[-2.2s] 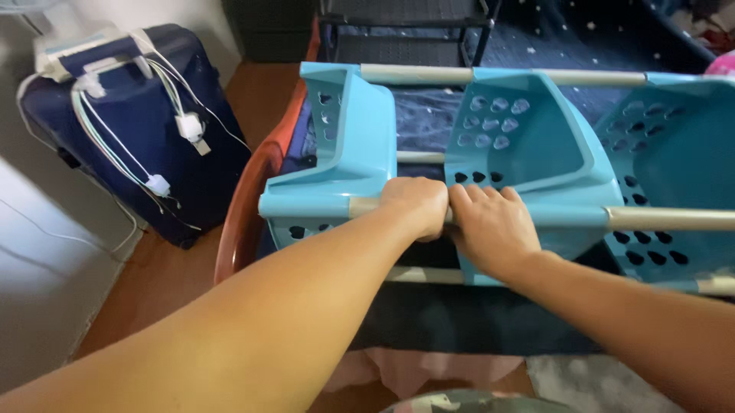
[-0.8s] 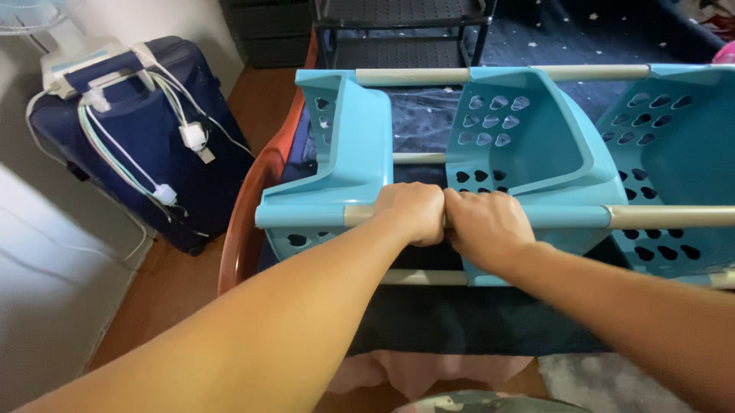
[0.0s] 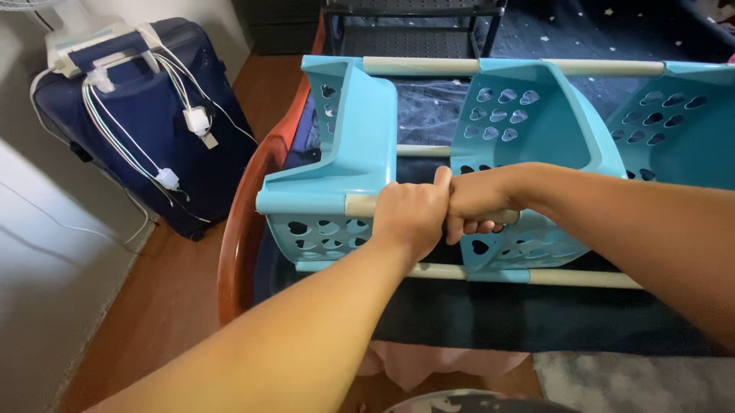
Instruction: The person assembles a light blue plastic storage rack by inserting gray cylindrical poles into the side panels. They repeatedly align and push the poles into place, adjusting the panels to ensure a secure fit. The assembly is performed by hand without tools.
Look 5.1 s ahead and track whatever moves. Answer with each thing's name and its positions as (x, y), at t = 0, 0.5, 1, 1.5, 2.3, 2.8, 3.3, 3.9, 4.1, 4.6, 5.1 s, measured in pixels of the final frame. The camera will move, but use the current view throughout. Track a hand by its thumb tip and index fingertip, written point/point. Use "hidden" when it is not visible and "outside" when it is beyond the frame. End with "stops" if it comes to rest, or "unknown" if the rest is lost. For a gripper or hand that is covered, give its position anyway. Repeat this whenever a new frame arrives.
light blue plastic storage rack: (519, 161) (520, 156) (520, 157) (520, 158) (521, 158) (519, 157) (522, 156) (507, 159) (498, 161) (490, 162) (481, 162)
gray cylindrical pole: (427, 208) (425, 207) (422, 207) (424, 207) (425, 207) (425, 208) (427, 208) (443, 205) (444, 203) (450, 206) (452, 202)
left hand: (441, 210)/(439, 184) (437, 223)/(434, 212) (428, 216)/(439, 180) (428, 217)/(430, 212) (432, 236)/(426, 230) (433, 208)/(432, 204) (439, 221)/(431, 215) (329, 216)/(325, 158) (337, 225)/(327, 158) (344, 225)/(335, 159) (347, 219)/(339, 156)
right hand: (452, 242)/(464, 225) (456, 226)/(463, 210) (459, 223)/(466, 226) (466, 235)/(472, 230) (463, 220)/(461, 209) (468, 246)/(477, 233) (455, 227)/(456, 198) (397, 212)/(413, 206) (403, 218)/(410, 211) (422, 235)/(432, 222) (400, 220)/(393, 176)

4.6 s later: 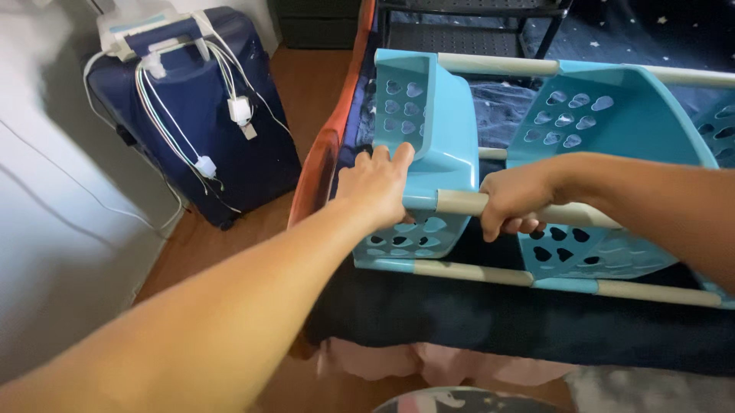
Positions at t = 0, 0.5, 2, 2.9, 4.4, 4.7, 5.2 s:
light blue plastic storage rack: (580, 166) (570, 166) (568, 169) (560, 161) (567, 164) (572, 165) (596, 158)
gray cylindrical pole: (526, 210) (535, 206) (537, 208) (538, 206) (527, 203) (497, 201) (481, 203)
left hand: (409, 223)/(404, 155) (411, 217)/(407, 152) (408, 205)/(412, 152) (406, 205)/(413, 153) (476, 205)/(467, 111) (552, 207)/(549, 199) (528, 216)/(531, 215)
right hand: (492, 239)/(503, 226) (471, 222)/(468, 176) (458, 219)/(494, 199) (461, 218)/(493, 192) (525, 237)/(535, 188) (612, 170)/(635, 188) (602, 168)/(598, 172)

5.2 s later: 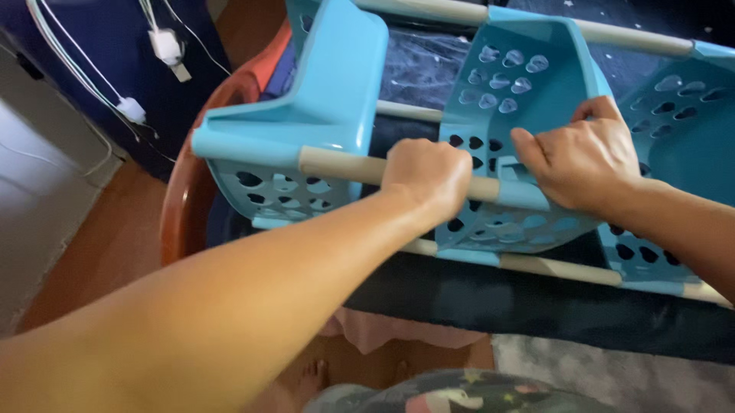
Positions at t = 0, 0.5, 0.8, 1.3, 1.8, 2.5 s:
gray cylindrical pole: (400, 174) (403, 177) (398, 181) (396, 181) (408, 188) (408, 196)
left hand: (443, 191)/(448, 190) (431, 207)/(422, 186) (419, 203)/(422, 194) (429, 205)/(423, 197) (451, 219)/(449, 205) (457, 220)/(451, 220)
right hand: (523, 146)/(524, 151) (515, 150)/(541, 180) (514, 151)/(533, 180) (508, 147)/(535, 178) (502, 147)/(534, 190) (499, 155)/(527, 192)

